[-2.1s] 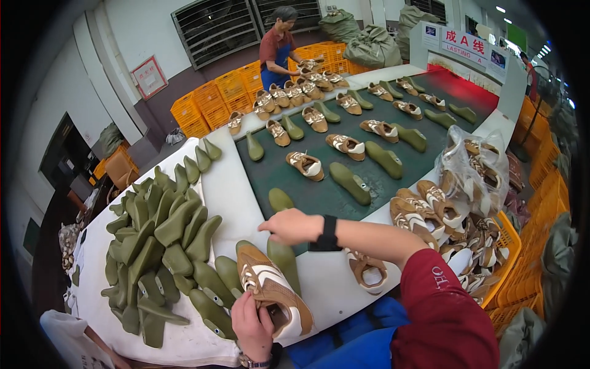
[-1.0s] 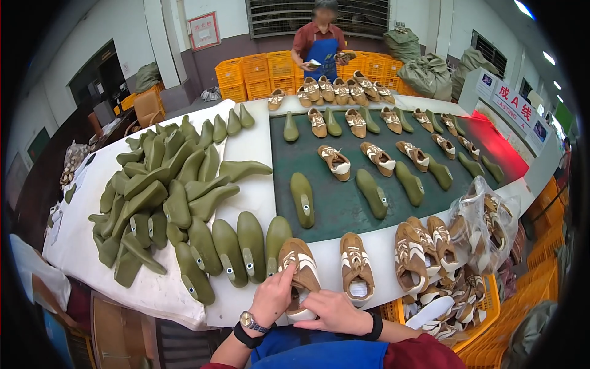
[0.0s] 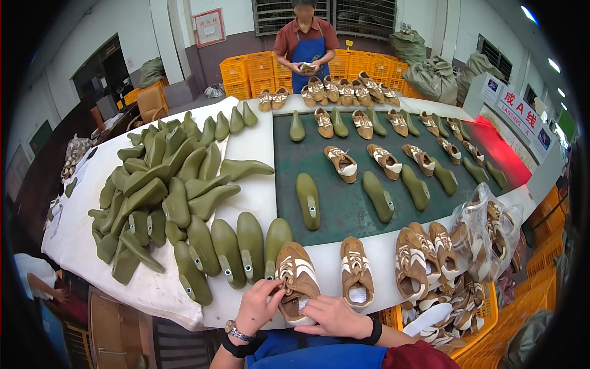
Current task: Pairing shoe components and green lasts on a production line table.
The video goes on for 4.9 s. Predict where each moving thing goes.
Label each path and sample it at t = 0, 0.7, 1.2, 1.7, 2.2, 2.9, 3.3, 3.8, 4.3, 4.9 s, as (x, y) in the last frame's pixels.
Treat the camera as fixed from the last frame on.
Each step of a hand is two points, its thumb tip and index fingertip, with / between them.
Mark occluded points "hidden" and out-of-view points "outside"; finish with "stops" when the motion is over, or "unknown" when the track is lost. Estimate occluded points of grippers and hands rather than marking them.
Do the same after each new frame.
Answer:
brown and white sneaker upper: (298, 280) (298, 284) (299, 289) (295, 275) (295, 274) (312, 277) (337, 154) (288, 174) (293, 168) (293, 168)
green shoe last: (308, 201) (308, 201) (308, 201) (308, 201) (308, 201) (308, 201) (308, 201) (308, 201) (313, 188) (314, 189)
left hand: (282, 292)/(280, 283) (284, 293)/(283, 287) (280, 295)/(283, 288) (269, 279)/(274, 277) (284, 289)/(271, 266) (288, 293)/(283, 262) (189, 295)/(180, 286) (212, 310)/(187, 303) (210, 303)/(187, 296) (208, 296)/(188, 287)
right hand: (300, 327)/(308, 315) (300, 332)/(307, 319) (301, 333)/(308, 318) (303, 327)/(311, 312) (302, 326)/(309, 311) (320, 321)/(328, 303) (348, 172)/(354, 161) (288, 188)/(288, 181) (326, 208)/(333, 197) (329, 201)/(324, 186)

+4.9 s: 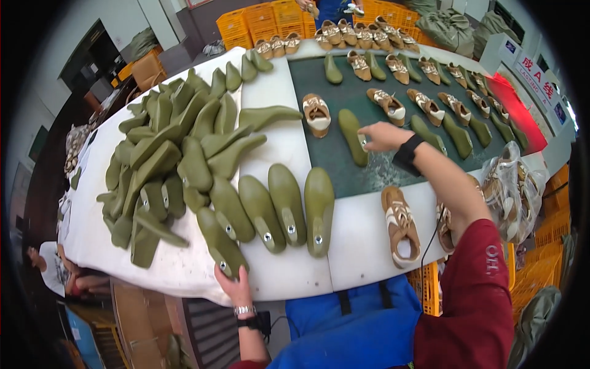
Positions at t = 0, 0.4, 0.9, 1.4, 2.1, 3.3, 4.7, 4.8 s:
brown and white sneaker upper: (400, 226) (400, 226) (388, 220) (381, 228) (386, 219) (357, 228) stops
brown and white sneaker upper: (450, 216) (450, 216) (450, 216) (450, 216) (450, 216) (394, 214) (404, 213) (401, 209)
green shoe last: (353, 137) (379, 132) stops
left hand: (242, 269)/(218, 262) (271, 265)/(255, 250) (383, 236)/(384, 221) (378, 234)/(379, 216) (377, 240)/(389, 230) (397, 241)/(402, 212) (393, 223)/(392, 210) (394, 225)/(392, 213)
right hand: (368, 149)/(360, 132) (430, 273)/(424, 256) (389, 268)/(389, 254) (391, 240)/(389, 228) (402, 240)/(403, 236) (419, 240)/(426, 219) (418, 230)/(415, 216) (416, 232)/(411, 217)

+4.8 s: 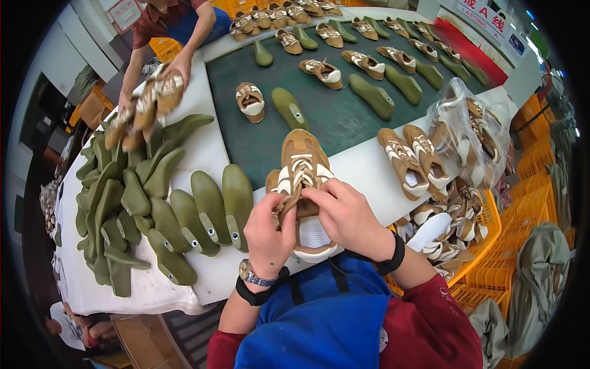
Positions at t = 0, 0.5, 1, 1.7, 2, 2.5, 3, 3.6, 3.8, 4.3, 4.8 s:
brown and white sneaker upper: (305, 187) (306, 187) (296, 193) (326, 210) stops
bunch of brown sneaker uppers: (146, 109) (146, 109) (146, 109) (146, 109) (146, 109) (152, 139) (159, 131) (371, 83) (425, 122) (405, 170) (412, 174)
left hand: (291, 209)/(280, 197) (284, 216)/(294, 196) (292, 235)/(298, 233) (194, 250)/(182, 231) (114, 188)/(100, 172) (134, 145)/(124, 149) (144, 142)/(148, 139) (274, 102)/(279, 79) (338, 144)/(349, 118) (347, 168)/(368, 160) (343, 196)/(377, 149)
right hand: (323, 211)/(306, 197) (320, 220)/(311, 218) (331, 191)/(335, 171) (369, 173)/(356, 155) (265, 64)/(264, 64) (189, 128)/(200, 134) (187, 124)/(187, 121) (426, 149)/(420, 129) (443, 173)/(441, 136) (419, 163)/(410, 148) (432, 181)/(429, 165)

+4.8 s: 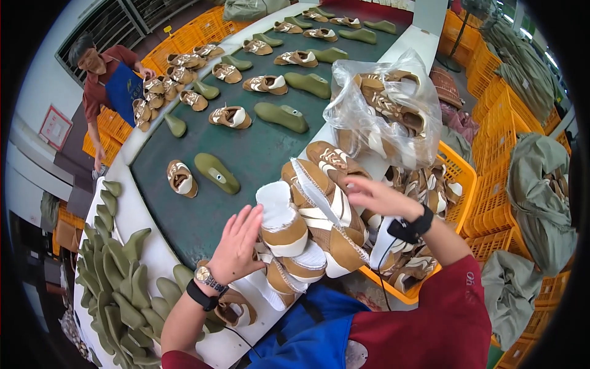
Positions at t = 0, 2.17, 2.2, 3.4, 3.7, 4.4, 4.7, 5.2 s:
brown and white sneaker upper: (230, 304) (230, 304) (218, 289) (230, 290) (230, 292) (231, 302) (227, 310) (219, 317)
green shoe last: (198, 295) (198, 295) (198, 295) (186, 237) (182, 228) stops
left hand: (261, 263)/(262, 215) (265, 316)/(246, 297) (257, 317)/(238, 301) (199, 248)/(188, 234) (201, 242)/(183, 225) (234, 315)/(220, 309) (230, 323)/(226, 322) (221, 329)/(214, 320)
right hand: (350, 202)/(342, 183) (304, 288)/(292, 270) (301, 296)/(290, 280) (255, 330)/(253, 322) (250, 332)/(249, 324) (251, 344)/(246, 337) (237, 328)/(226, 317) (235, 326)/(228, 325)

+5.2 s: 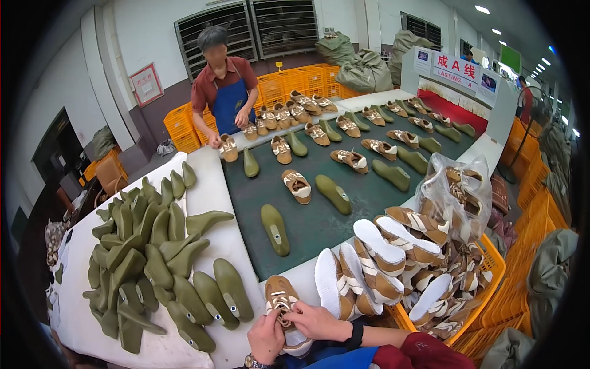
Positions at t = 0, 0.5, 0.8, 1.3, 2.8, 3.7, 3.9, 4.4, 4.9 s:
brown and white sneaker upper: (285, 309) (268, 302) (270, 297) (310, 272) (264, 197) stops
green shoe last: (233, 289) (233, 289) (233, 289) (233, 289) (235, 286) (250, 271) (252, 267) (263, 264) (265, 266)
green shoe last: (215, 300) (215, 300) (215, 300) (215, 300) (213, 291) (233, 284) (236, 282) (243, 279) (242, 279)
green shoe last: (190, 300) (190, 300) (190, 300) (190, 300) (190, 300) (204, 303) (203, 306) (203, 306) (217, 289)
green shoe last: (190, 327) (190, 327) (190, 327) (190, 327) (190, 327) (190, 327) (188, 321) (207, 299) (204, 301)
left hand: (276, 322)/(277, 311) (263, 311)/(263, 301) (272, 309)/(269, 296) (246, 342)/(238, 334) (237, 308)/(214, 299) (232, 311)/(210, 297) (200, 326)/(178, 317) (228, 308)/(211, 296) (237, 307)/(221, 291)
right hand: (294, 322)/(288, 319) (287, 333)/(284, 322) (286, 342)/(290, 331) (313, 301)/(315, 280) (227, 286)/(226, 279) (234, 287)/(238, 273) (235, 284)/(240, 271) (244, 281)/(249, 268) (235, 292)/(242, 277)

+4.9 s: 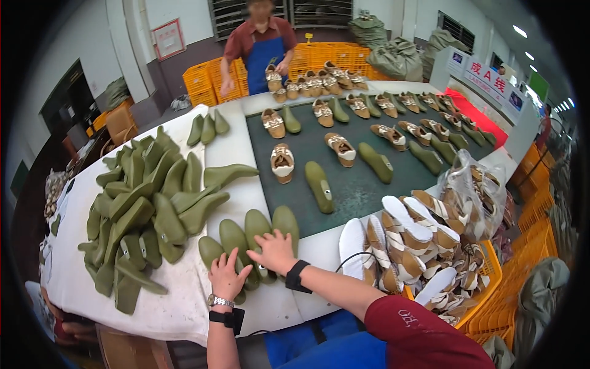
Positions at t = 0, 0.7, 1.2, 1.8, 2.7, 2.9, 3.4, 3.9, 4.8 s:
brown and white sneaker upper: (357, 251) (357, 251) (357, 251) (357, 251) (352, 255) (355, 254) (333, 256) (318, 263) (328, 271)
green shoe last: (286, 229) (283, 228) (286, 235) (281, 208) stops
green shoe last: (236, 247) (238, 252) (237, 258) (241, 262) stops
green shoe last: (216, 260) (214, 267) (220, 276) stops
left hand: (250, 269)/(235, 251) (261, 278)/(245, 261) (277, 277)/(266, 257) (274, 281)/(263, 258) (356, 288)/(341, 256) (358, 288)/(346, 255) (316, 272)/(314, 256) (311, 279)/(304, 265) (305, 277)/(303, 270)
right hand: (250, 253)/(259, 238) (250, 253)/(255, 240) (278, 267)/(273, 245) (285, 223)/(278, 207) (441, 225)/(420, 215) (420, 284)/(415, 275) (440, 243)/(441, 235) (381, 287)/(380, 278) (323, 287)/(326, 277)

